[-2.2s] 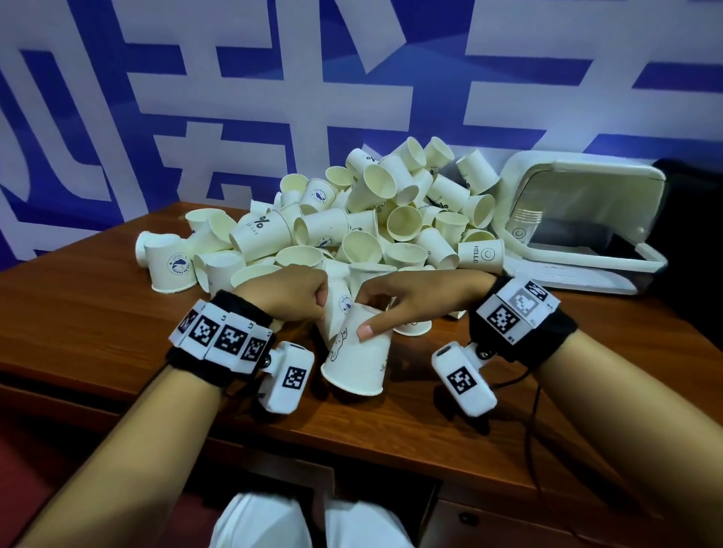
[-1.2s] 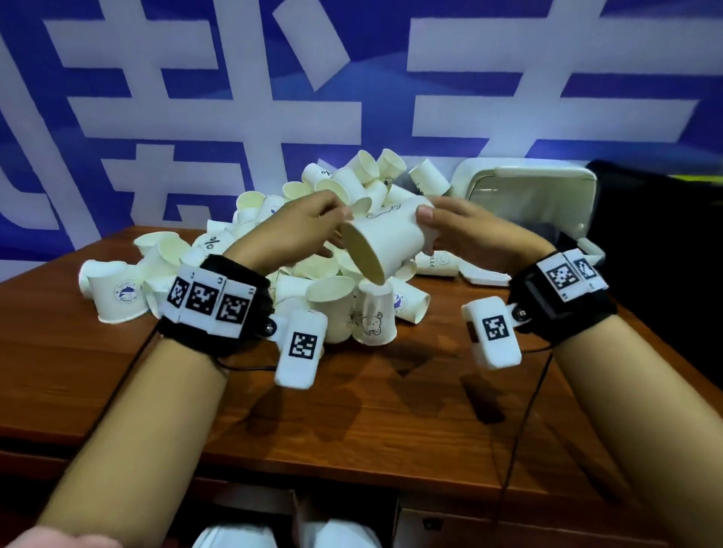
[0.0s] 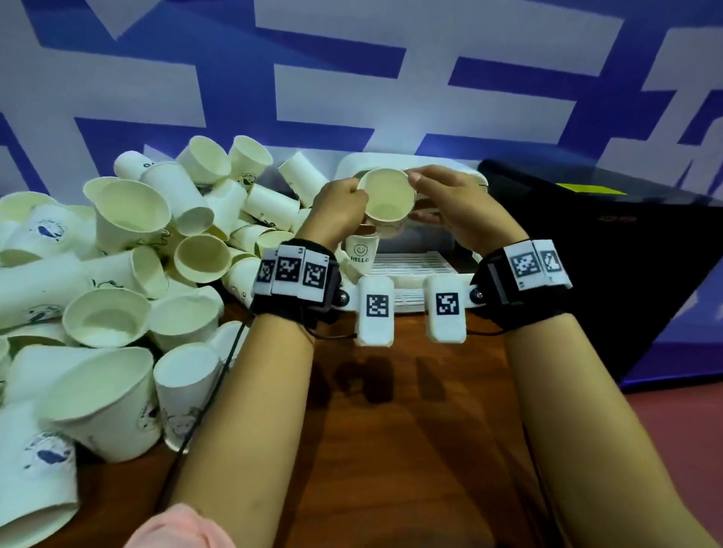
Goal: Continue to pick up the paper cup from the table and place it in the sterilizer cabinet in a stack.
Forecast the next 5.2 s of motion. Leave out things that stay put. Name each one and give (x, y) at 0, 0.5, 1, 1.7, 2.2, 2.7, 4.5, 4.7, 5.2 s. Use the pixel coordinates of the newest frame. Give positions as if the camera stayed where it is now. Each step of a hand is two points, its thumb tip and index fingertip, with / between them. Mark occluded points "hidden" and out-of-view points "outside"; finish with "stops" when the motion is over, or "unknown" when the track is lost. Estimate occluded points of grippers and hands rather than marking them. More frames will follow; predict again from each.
white paper cup with cartoon print: (386, 200) (382, 204) (383, 211) (371, 236) (371, 237) (370, 240) (361, 231) stops
left hand: (362, 194)/(377, 194) (363, 196)/(368, 180) (365, 199)/(366, 192) (354, 217)/(350, 222) (348, 219)/(348, 221) (349, 229)/(349, 226) (350, 192)/(353, 203) (295, 176)/(307, 190) (92, 194)/(110, 223)
right hand: (411, 174)/(400, 178) (395, 191)/(393, 185) (395, 195)/(390, 195) (390, 224)/(377, 220) (388, 222)/(382, 224) (383, 227)/(377, 228) (361, 180)/(363, 188) (297, 183)/(295, 183) (70, 258)/(90, 255)

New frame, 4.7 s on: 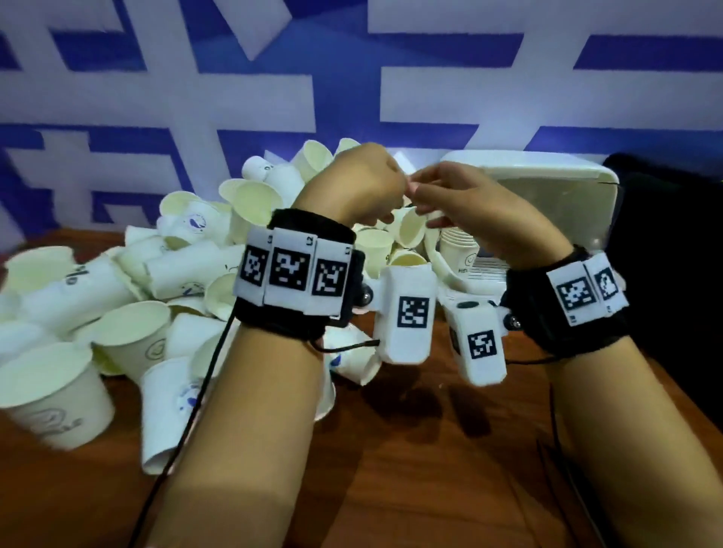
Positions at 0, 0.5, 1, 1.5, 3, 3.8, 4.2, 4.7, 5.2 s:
white paper cup with blue whale logo: (169, 414) (169, 414) (173, 414) (177, 414) (326, 260) (513, 199) (500, 191) (482, 208) (480, 208)
left hand: (404, 176)/(414, 190) (239, 194)/(248, 218) (211, 311)/(209, 313) (154, 369)/(168, 360) (329, 182)/(329, 178) (490, 187)/(490, 171) (476, 188)/(481, 165) (454, 193)/(459, 182) (453, 197)/(464, 181)
right hand: (404, 183)/(401, 183) (217, 247)/(229, 245) (230, 322)/(257, 305) (168, 369)/(191, 339) (340, 228)/(364, 215) (514, 209)/(514, 177) (523, 183)/(529, 166) (506, 201)/(504, 195) (504, 198)/(501, 192)

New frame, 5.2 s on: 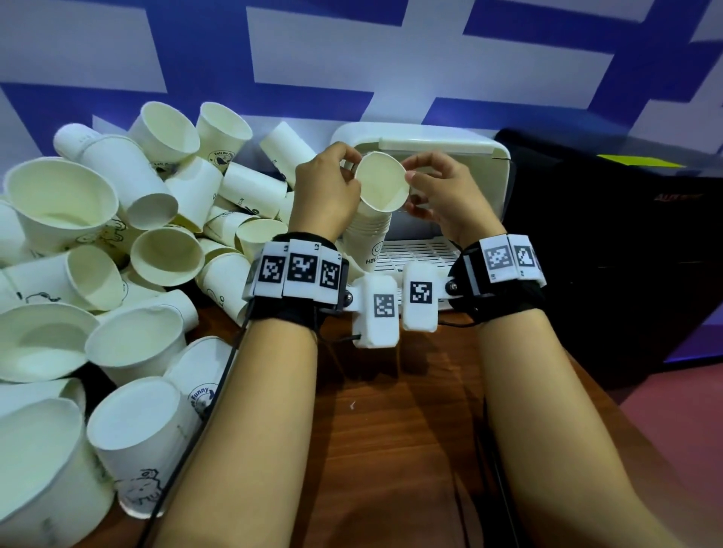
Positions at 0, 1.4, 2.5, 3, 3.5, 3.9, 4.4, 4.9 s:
white paper cup with blue whale logo: (378, 190) (373, 218) (373, 211) stops
white paper cup with round logo: (45, 472) (45, 472) (45, 472) (45, 472) (45, 472) (45, 472) outside (81, 254)
left hand: (349, 177)/(359, 157) (364, 212)/(357, 199) (393, 224)/(366, 208) (365, 186)/(348, 200) (226, 210)/(197, 252) (28, 331)/outside outside outside/(32, 181)
right hand: (405, 176)/(401, 170) (388, 219)/(389, 212) (385, 218)/(386, 210) (357, 189)/(371, 187) (189, 250)/(185, 256) (49, 412)/(35, 375) (27, 444)/(18, 430) (98, 184)/(77, 146)

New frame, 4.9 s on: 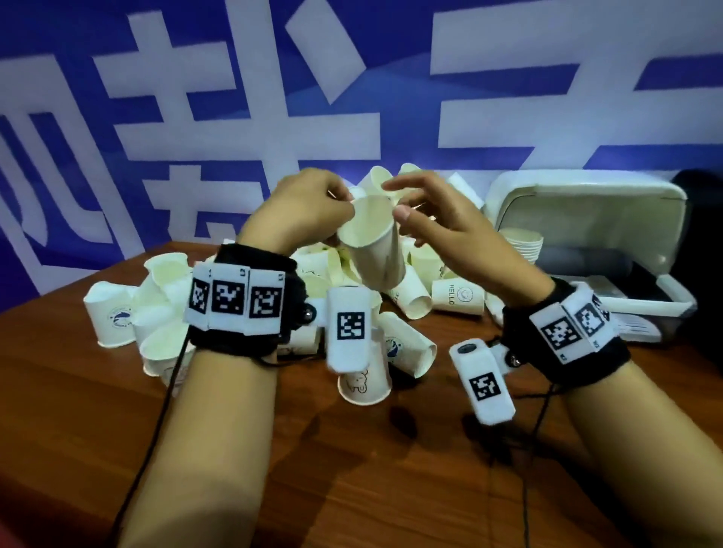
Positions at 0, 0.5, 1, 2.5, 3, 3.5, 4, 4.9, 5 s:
white paper cup with round logo: (372, 241) (528, 204) (561, 214) (529, 231) (528, 238) (523, 255) (524, 250) (523, 240) (524, 240)
left hand: (340, 208)/(357, 208) (497, 170)/(515, 172) (547, 190)/(550, 188) (513, 208)/(522, 202) (509, 218)/(519, 212) (500, 235)/(512, 226) (505, 232)/(512, 235) (529, 236)/(507, 241) (528, 236)/(508, 240)
right hand: (393, 208)/(383, 193) (543, 165)/(536, 166) (570, 189)/(571, 180) (552, 210)/(549, 211) (551, 219)/(549, 221) (544, 240)/(544, 252) (542, 240)/(540, 255) (526, 253)/(542, 232) (526, 254)/(544, 232)

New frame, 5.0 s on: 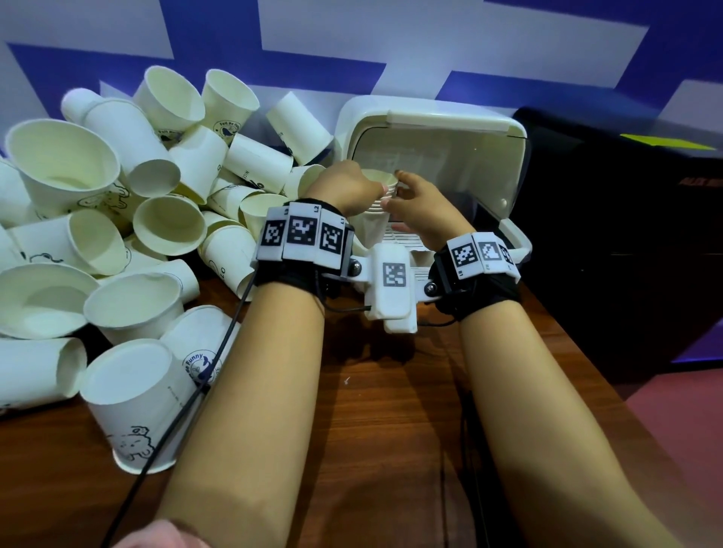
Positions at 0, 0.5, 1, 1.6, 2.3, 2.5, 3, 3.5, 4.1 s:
white paper cup with dark print: (134, 307) (134, 307) (134, 307) (134, 307) (134, 307) (134, 302) (164, 286) (188, 258) (191, 200)
left hand: (382, 181)/(361, 186) (384, 184)/(367, 191) (376, 144)/(366, 167) (173, 163)/(164, 203) (135, 275)/(99, 295) (137, 285)/(108, 297) (134, 266)/(142, 273) (146, 242)/(162, 249) (143, 162)/(151, 161)
right hand: (382, 203)/(399, 175) (390, 206)/(394, 179) (368, 159)/(365, 163) (179, 225)/(195, 232) (156, 292)/(162, 291) (162, 293)/(169, 287) (190, 269)/(189, 254) (203, 248)/(201, 218) (216, 183)/(214, 133)

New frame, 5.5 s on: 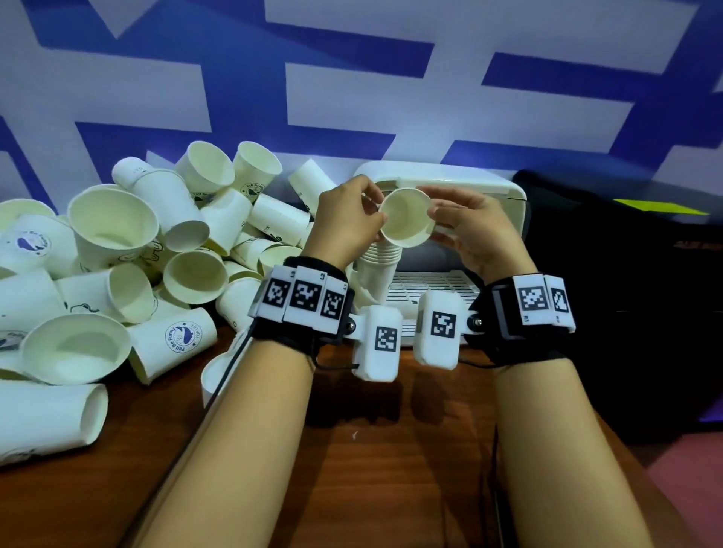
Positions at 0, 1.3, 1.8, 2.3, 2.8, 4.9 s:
white paper cup with dark print: (406, 219) (402, 241) (393, 261) (391, 250) (388, 241) (379, 235)
left hand: (383, 211)/(382, 198) (377, 216)/(380, 219) (371, 248)/(376, 238) (383, 245)/(374, 250) (397, 249)/(387, 251) (280, 301)/(272, 303)
right hand: (428, 211)/(416, 192) (424, 218)/(416, 217) (413, 242)/(413, 245) (409, 242)/(404, 247) (410, 254)/(394, 246) (274, 345)/(275, 341)

